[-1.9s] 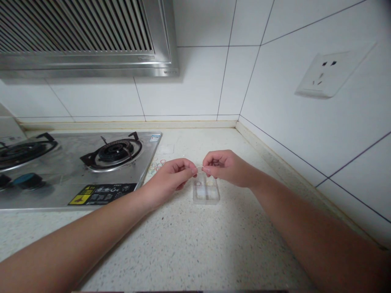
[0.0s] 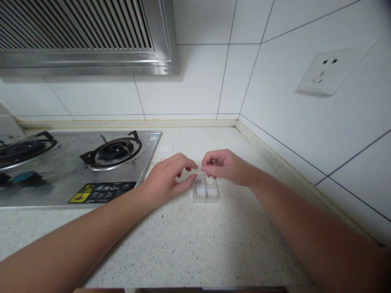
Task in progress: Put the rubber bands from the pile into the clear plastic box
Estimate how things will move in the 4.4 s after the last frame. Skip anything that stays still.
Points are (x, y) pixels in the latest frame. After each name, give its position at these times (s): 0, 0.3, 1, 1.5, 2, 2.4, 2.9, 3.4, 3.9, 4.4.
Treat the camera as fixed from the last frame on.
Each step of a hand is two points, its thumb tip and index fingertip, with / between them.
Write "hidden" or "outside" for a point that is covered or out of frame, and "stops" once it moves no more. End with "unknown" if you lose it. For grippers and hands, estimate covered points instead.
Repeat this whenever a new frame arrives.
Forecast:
left hand: (194, 177)/(195, 170) (194, 177)/(195, 174) (196, 170)/(192, 170) (198, 166)/(192, 168) (198, 166)/(194, 171) (196, 165)/(193, 173) (196, 167)/(194, 174) stops
right hand: (202, 170)/(204, 172) (202, 171)/(204, 173) (202, 168)/(202, 169) (201, 171)/(202, 170) (200, 167)/(202, 168) (200, 165)/(202, 168) (201, 162)/(203, 168) (202, 163)/(204, 168) (202, 167)/(203, 170) (200, 172)/(202, 173)

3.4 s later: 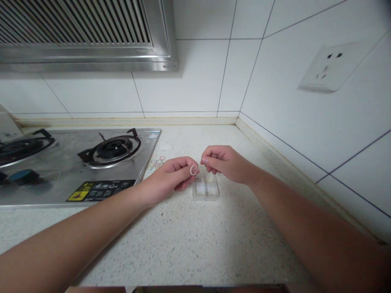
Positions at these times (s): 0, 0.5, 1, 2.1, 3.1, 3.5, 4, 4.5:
left hand: (198, 167)/(195, 175) (197, 166)/(192, 173) (198, 167)/(191, 174) (189, 168)/(190, 173) (157, 163)/(158, 164) (158, 163)/(156, 162) (176, 158)/(173, 159) (194, 165)/(191, 168)
right hand: (202, 161)/(204, 166) (202, 164)/(203, 168) (200, 169)/(202, 170) (206, 170)/(206, 172) (213, 167)/(214, 169) (213, 167)/(214, 170) (212, 167)/(212, 169) (201, 169)/(200, 170)

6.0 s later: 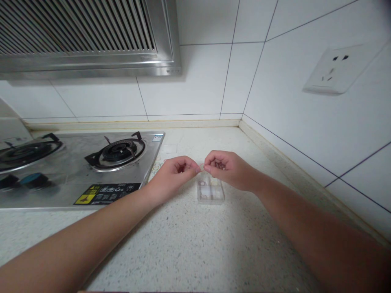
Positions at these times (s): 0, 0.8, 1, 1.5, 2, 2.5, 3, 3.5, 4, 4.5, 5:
right hand: (206, 169)/(207, 171) (205, 171)/(199, 167) (204, 171)/(201, 170) (204, 172)/(202, 171) (205, 167)/(206, 168) (205, 167)/(206, 170) (206, 165)/(207, 168) (207, 165)/(203, 161) (210, 166)/(201, 166) stops

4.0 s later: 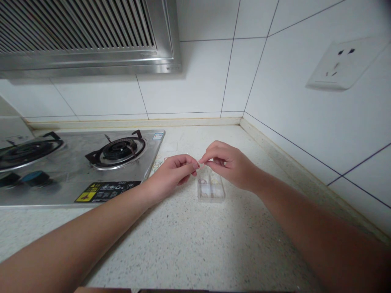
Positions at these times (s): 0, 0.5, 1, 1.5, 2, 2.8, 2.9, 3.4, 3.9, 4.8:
pink rubber band: (200, 164) (201, 164) (202, 166) (202, 165) (202, 179) stops
left hand: (200, 164)/(197, 171) (200, 165)/(200, 171) (202, 168)/(199, 172) (201, 167)/(199, 171) (193, 163)/(194, 169) (194, 167)/(196, 172) (194, 168)/(196, 172) (196, 172)/(197, 177) (195, 173)/(197, 177) (172, 142)/(173, 145)
right hand: (210, 164)/(201, 164) (205, 165)/(202, 164) (203, 165)/(203, 163) (205, 163)/(206, 166) (205, 177)/(208, 178) (209, 171)/(209, 172) (210, 169)/(210, 170) (215, 163)/(215, 166) (215, 166)/(214, 167) (215, 167)/(215, 169)

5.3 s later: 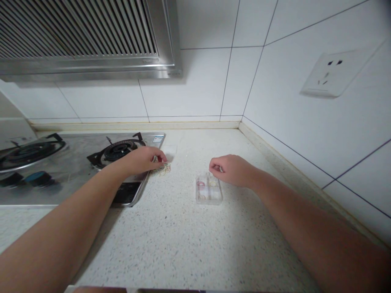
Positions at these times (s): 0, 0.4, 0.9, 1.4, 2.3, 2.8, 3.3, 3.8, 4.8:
pale yellow rubber band: hidden hidden hidden hidden hidden (169, 159) (191, 165) (201, 168) (200, 168)
left hand: (164, 164)/(164, 163) (163, 166)/(165, 166) (165, 163)/(164, 163) (163, 162)/(161, 161) (162, 155)/(160, 160) (170, 154)/(167, 159) (192, 161)/(189, 167) (200, 166)/(196, 173) (201, 170)/(196, 173)
right hand: (213, 170)/(213, 172) (213, 171)/(213, 173) (213, 171)/(213, 172) (213, 171)/(213, 173) (213, 171)/(213, 172) (213, 170)/(213, 172) (209, 168)/(208, 170) (204, 168)/(205, 172) (203, 169)/(204, 172)

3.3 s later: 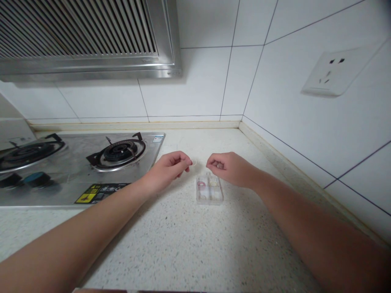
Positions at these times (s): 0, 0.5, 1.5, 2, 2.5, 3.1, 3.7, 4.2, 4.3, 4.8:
pale yellow rubber band: (192, 165) (202, 168) stops
left hand: (193, 161)/(189, 167) (201, 166)/(197, 174) (202, 170)/(196, 174) stops
right hand: (210, 168)/(209, 170) (205, 168)/(206, 172) stops

